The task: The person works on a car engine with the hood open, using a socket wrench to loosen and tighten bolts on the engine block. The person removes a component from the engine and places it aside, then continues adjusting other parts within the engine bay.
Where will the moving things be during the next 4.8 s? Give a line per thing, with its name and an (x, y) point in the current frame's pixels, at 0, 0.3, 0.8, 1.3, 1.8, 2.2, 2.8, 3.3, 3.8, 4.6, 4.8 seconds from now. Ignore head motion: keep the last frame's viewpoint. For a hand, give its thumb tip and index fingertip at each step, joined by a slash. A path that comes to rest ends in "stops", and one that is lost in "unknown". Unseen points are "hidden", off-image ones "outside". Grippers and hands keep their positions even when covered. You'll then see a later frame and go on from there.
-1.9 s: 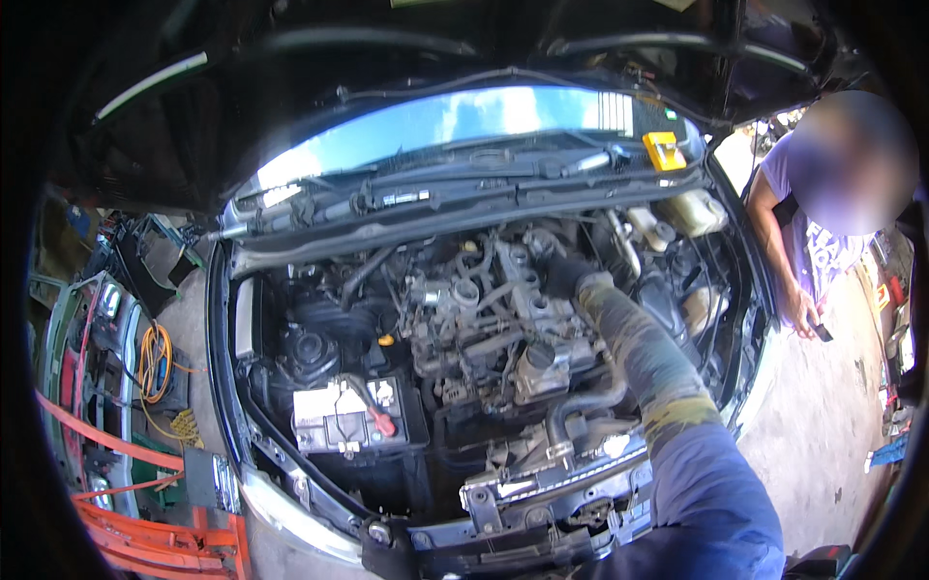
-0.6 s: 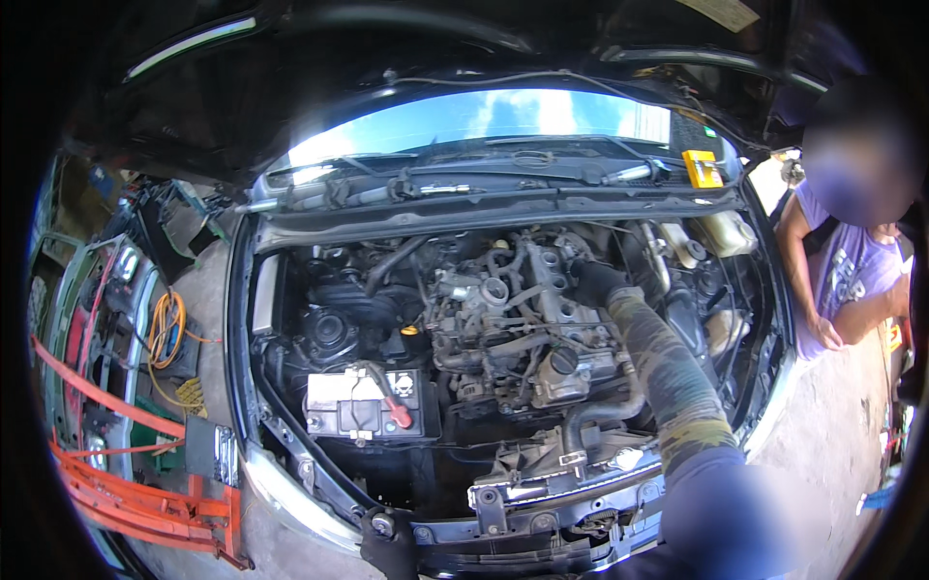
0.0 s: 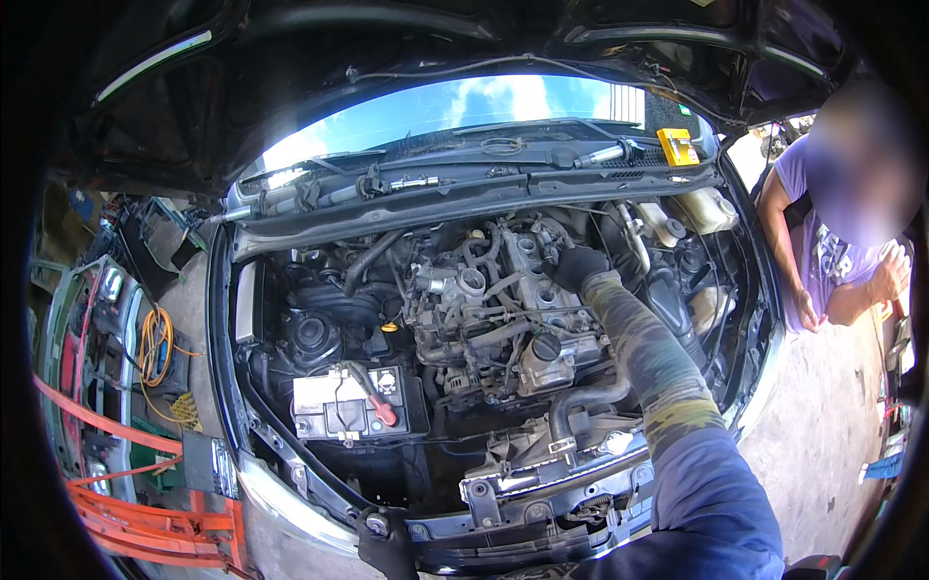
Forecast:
chrome ratchet wrench: (377, 525) (378, 523) (379, 524) (381, 525) (386, 524) (382, 526) (377, 518) (450, 495) (369, 547) (381, 544) (379, 545)
extension bar with spark plug socket: hidden hidden hidden hidden hidden hidden (589, 253) (433, 510) (349, 542) (366, 549) (368, 550)
ignition coil with silver tube: (607, 154) (607, 154) (607, 154) (607, 154) (607, 154) (607, 154) (607, 154) (607, 154) (606, 154) (633, 197) (601, 245)
left hand: (386, 512)/(376, 514) (388, 513)/(377, 514) (390, 512)/(377, 513) (390, 512)/(379, 513) (395, 513)/(380, 512) (389, 511)/(378, 512) (390, 509)/(376, 508) (424, 479)/(414, 442) (387, 543)/(395, 538) (378, 538)/(386, 546) (377, 536)/(387, 543)
right hand: (554, 272)/(560, 264) (555, 274)/(554, 269) (554, 270)/(560, 267) (558, 275)/(555, 267) (560, 274)/(552, 264) (550, 282)/(551, 272) (621, 239)/(620, 237) (522, 494)/(497, 486) (625, 163)/(647, 151) (663, 182)/(669, 176) (597, 251)/(605, 242)

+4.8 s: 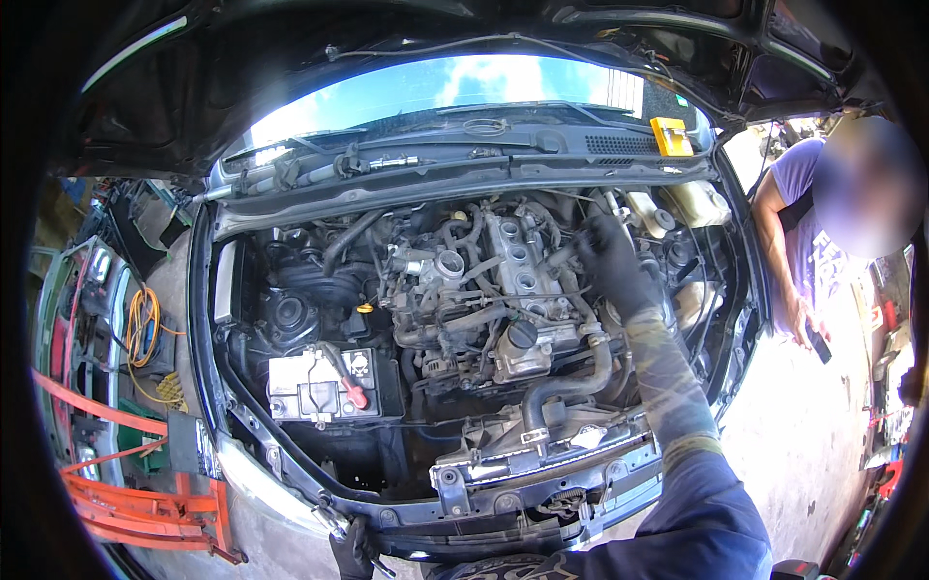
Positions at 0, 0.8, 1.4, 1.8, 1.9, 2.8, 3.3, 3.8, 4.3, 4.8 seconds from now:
chrome ratchet wrench: (353, 528) (354, 532) (354, 531) (353, 533) (352, 530) (362, 502) (489, 488) (389, 550) (317, 538) (295, 459)
extension bar with spark plug socket: (343, 534) (345, 539) (345, 538) (343, 538) (342, 536) (345, 509) (473, 506) (392, 568) (307, 549) (318, 494)
ignition coil with silver tube: (585, 232) (535, 239) (540, 244) (541, 260) (540, 259) (627, 322) (582, 480) (500, 551) (452, 576) (639, 535)
spark plug: hidden hidden hidden hidden hidden (558, 306) (516, 458) (427, 550) (372, 550) (369, 463)
left hand: (351, 519)/(361, 526) (355, 524)/(363, 533) (355, 524)/(362, 533) (352, 524)/(363, 531) (352, 523)/(363, 529) (386, 505)/(378, 498) (522, 494)/(512, 476) (421, 555)/(423, 540) (353, 554)/(362, 546) (322, 462)/(345, 467)
right hand: (579, 239)/(588, 229) (531, 271)/(528, 260) (533, 273)/(539, 258) (521, 280)/(533, 265) (521, 281)/(534, 267) (666, 326)/(652, 315) (631, 468)/(608, 469) (532, 544)/(512, 535) (497, 576)/(483, 561) (665, 524)/(642, 514)

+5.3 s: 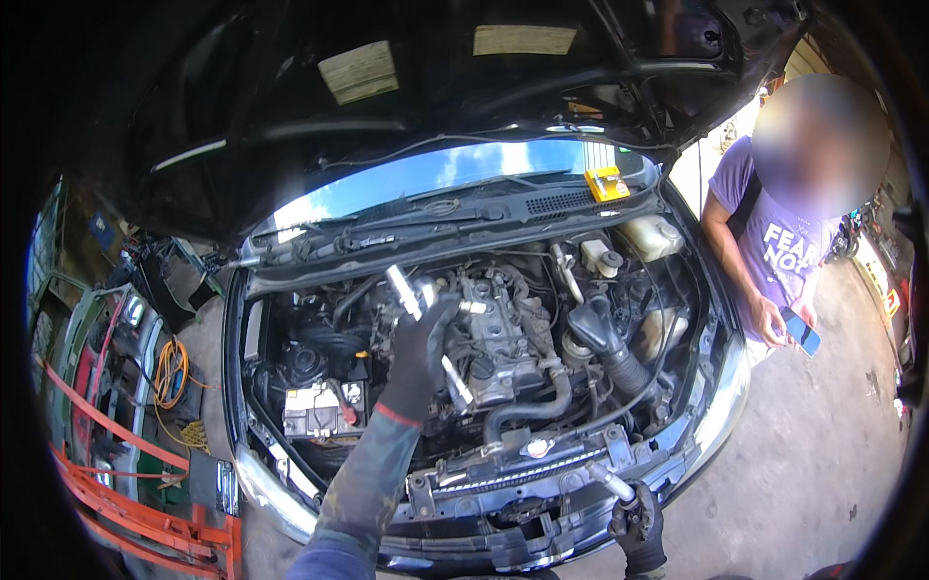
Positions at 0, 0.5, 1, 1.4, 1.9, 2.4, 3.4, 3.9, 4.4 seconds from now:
chrome ratchet wrench: (430, 297) (495, 206) (395, 394) (364, 521) (365, 530) (367, 525) (424, 434) (539, 418) (519, 287)
extension bar with spark plug socket: (428, 333) (506, 237) (384, 410) (359, 536) (359, 539) (358, 532) (413, 458) (465, 396) (498, 295)
ignition coil with silver tube: (618, 487) (632, 474) (615, 451) (541, 329) (521, 325) (443, 221) stops
spark plug: (473, 307) (525, 214) (517, 212) stops
left hand: (450, 305)/(459, 300) (509, 205)/(511, 205) (412, 404)/(413, 409) (382, 528)/(378, 524) (381, 532)/(377, 531) (384, 529)/(380, 518) (416, 456)/(422, 441) (446, 376)/(460, 366) (523, 421)/(515, 397)
right hand: (647, 485)/(622, 492) (642, 487)/(638, 475) (637, 456)/(628, 448) (554, 332)/(564, 318) (542, 323)/(542, 320) (456, 212)/(471, 199) (431, 461)/(426, 447) (496, 428)/(498, 423) (516, 299)/(520, 292)

